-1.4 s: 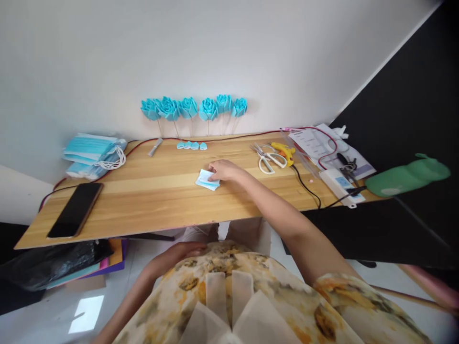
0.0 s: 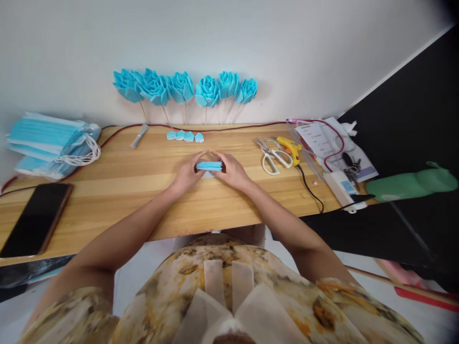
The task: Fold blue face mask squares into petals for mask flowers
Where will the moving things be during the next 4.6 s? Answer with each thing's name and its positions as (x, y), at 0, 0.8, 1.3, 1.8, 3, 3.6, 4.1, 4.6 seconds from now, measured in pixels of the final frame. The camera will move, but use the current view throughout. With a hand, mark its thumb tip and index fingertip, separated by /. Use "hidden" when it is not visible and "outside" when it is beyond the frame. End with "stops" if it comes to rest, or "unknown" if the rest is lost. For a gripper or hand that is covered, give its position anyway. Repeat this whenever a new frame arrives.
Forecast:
stack of blue mask squares: (209, 167) (220, 155) (222, 160) (221, 166) (213, 161) (212, 160) (219, 167) (219, 168)
small bundle of gray strips: (140, 136) (140, 136) (138, 132) (130, 142) stops
blue mask flower on a stick: (129, 85) (129, 85) (129, 85) (129, 85) (129, 85) (135, 87) (127, 88) (110, 89)
left hand: (204, 169)/(208, 151) (168, 141)/(169, 135) (137, 140)/(136, 134) (131, 147)/(129, 138) (209, 158)/(206, 139) (144, 114)/(135, 102) (139, 110)/(140, 110) (131, 112)/(132, 112)
right hand: (212, 171)/(210, 154) (225, 157)/(226, 154) (229, 160)/(228, 159) (229, 165)/(222, 161) (215, 162)/(211, 149) (213, 159)/(211, 157) (220, 163)/(213, 155) (220, 166)/(213, 158)

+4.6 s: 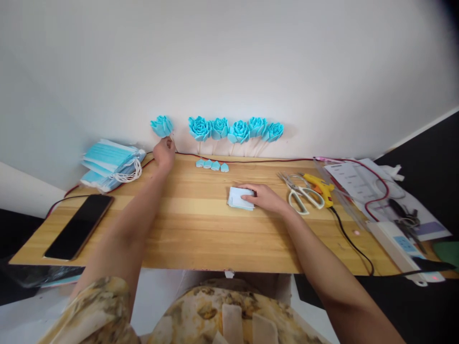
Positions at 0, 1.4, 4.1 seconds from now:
large blue mask flower on a stick: (200, 128) (199, 128) (186, 127)
left hand: (172, 143)/(172, 142) (199, 142)/(198, 143) (188, 146)/(190, 142)

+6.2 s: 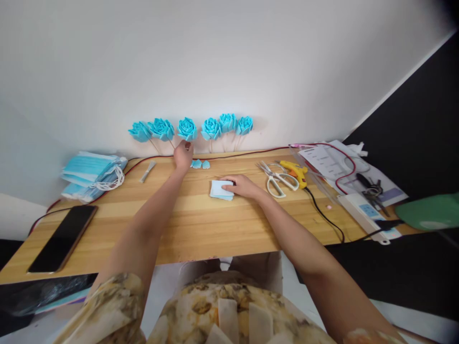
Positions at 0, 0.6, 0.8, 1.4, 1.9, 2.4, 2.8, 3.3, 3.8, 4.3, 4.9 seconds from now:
blue mask flower on a stick: (187, 129) (185, 128) (185, 130) (184, 130) (178, 130) (178, 130) (178, 130) (178, 130) (178, 130) (181, 129) (186, 129)
left hand: (191, 145)/(191, 144) (189, 146)/(192, 144) (190, 146)/(192, 144) (188, 151)/(189, 143) (206, 149)/(207, 143) (208, 141)/(208, 145) (207, 144)/(207, 145) (201, 150)/(203, 145) (187, 147)/(187, 145) (186, 146)/(189, 145) unknown

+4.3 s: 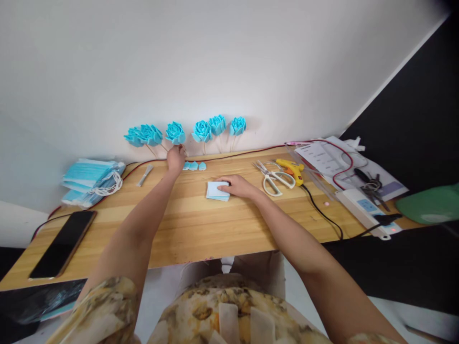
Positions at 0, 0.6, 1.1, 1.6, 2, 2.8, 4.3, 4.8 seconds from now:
stack of blue mask squares: (217, 191) (218, 191) (218, 190) (219, 185) (211, 186) (209, 181) (209, 200) (209, 199)
right hand: (219, 188)/(214, 183) (219, 188)/(214, 182) (219, 188)/(214, 182) (218, 183)/(210, 173) (212, 182)/(204, 170) (211, 178)/(215, 177) (209, 195)/(203, 184) (209, 195)/(203, 186)

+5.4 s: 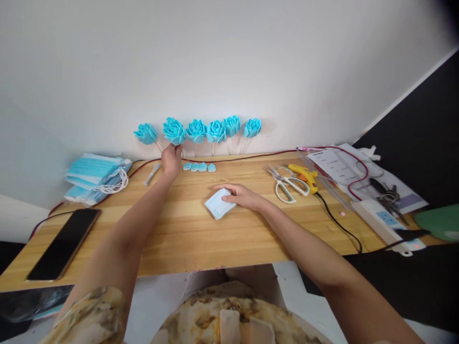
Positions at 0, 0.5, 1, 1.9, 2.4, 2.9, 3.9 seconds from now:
stack of blue mask squares: (219, 204) (219, 203) (219, 203) (223, 196) (218, 187) (221, 200) (210, 202)
right hand: (221, 200)/(213, 191) (220, 200)/(213, 190) (220, 199)/(212, 190) (224, 193)/(217, 181) (222, 187)/(217, 170) (228, 201)/(217, 185) (211, 197)/(211, 193)

